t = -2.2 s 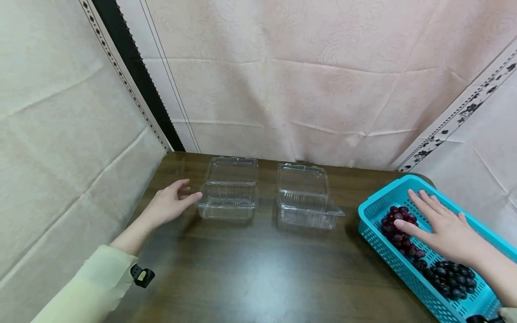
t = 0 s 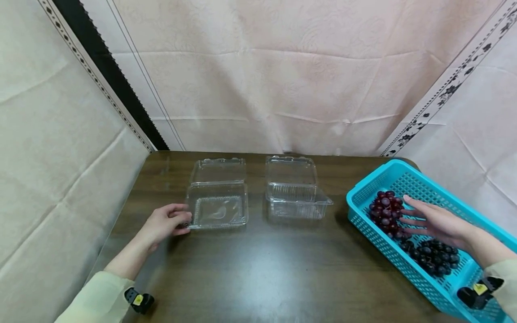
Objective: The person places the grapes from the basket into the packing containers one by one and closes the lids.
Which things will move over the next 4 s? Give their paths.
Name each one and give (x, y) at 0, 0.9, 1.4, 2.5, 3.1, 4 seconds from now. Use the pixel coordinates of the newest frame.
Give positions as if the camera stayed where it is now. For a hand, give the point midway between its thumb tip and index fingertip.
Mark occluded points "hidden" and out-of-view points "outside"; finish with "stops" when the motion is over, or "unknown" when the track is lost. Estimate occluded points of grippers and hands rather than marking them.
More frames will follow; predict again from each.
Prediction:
right hand: (405, 198) (410, 200) (402, 200) (387, 203) (387, 198) (381, 204)

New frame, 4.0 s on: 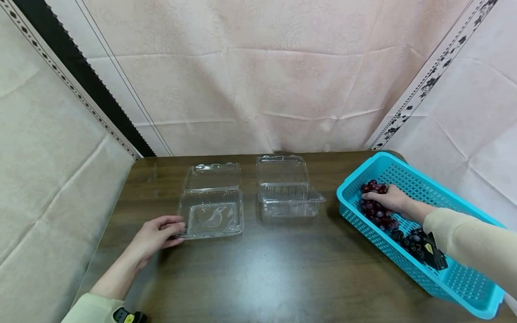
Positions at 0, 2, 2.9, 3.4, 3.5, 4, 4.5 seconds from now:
bunch of red grapes: (376, 205) (389, 181) (349, 151) (306, 155) (298, 157) (257, 162) (226, 169)
right hand: (372, 197) (389, 166) (344, 134) (299, 137) (292, 139) (250, 146) (218, 155)

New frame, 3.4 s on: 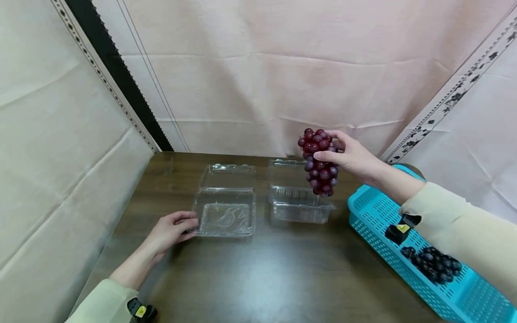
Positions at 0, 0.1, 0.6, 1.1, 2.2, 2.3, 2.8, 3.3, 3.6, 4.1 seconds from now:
bunch of red grapes: (320, 161) (312, 162) (269, 163) (238, 168) (225, 202) (225, 203) (223, 211) (222, 215) stops
right hand: (315, 143) (307, 144) (266, 148) (234, 154) (217, 191) (217, 193) (214, 200) (210, 203) stops

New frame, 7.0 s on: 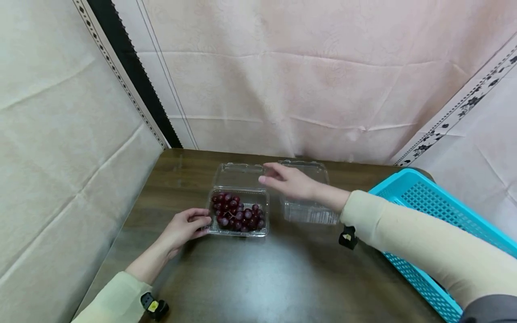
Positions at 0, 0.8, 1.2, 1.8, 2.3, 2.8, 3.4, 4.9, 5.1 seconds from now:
left hand: (208, 216) (208, 216) (208, 216) (208, 216) (208, 216) (208, 216) (208, 216) (200, 210) (203, 215)
right hand: (260, 171) (270, 160) (270, 164) (267, 166) (268, 159) (266, 156) (255, 172) (253, 211) (254, 212)

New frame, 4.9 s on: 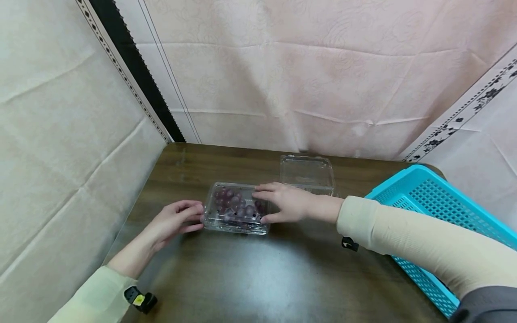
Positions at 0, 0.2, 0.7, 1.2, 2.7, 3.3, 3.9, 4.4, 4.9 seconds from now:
left hand: (201, 205) (204, 209) (205, 212) (204, 214) (207, 214) (207, 213) (208, 213) (205, 211) (201, 209)
right hand: (255, 207) (255, 208) (255, 210) (254, 209) (267, 230) (264, 232) (263, 233) (260, 231) (260, 230)

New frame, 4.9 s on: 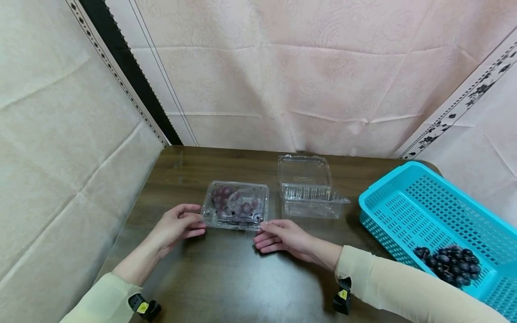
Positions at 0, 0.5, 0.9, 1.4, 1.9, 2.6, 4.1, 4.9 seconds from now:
clear plastic clamshell container: (308, 192) (308, 192) (308, 192) (308, 192) (308, 192) (314, 194) (318, 206) (318, 208)
left hand: (199, 211) (193, 198) (214, 193) (250, 191) (278, 194) (286, 199) (285, 223) (286, 223)
right hand: (258, 230) (266, 238) (281, 238) (305, 230) (334, 220) (358, 205) (403, 202) (427, 225)

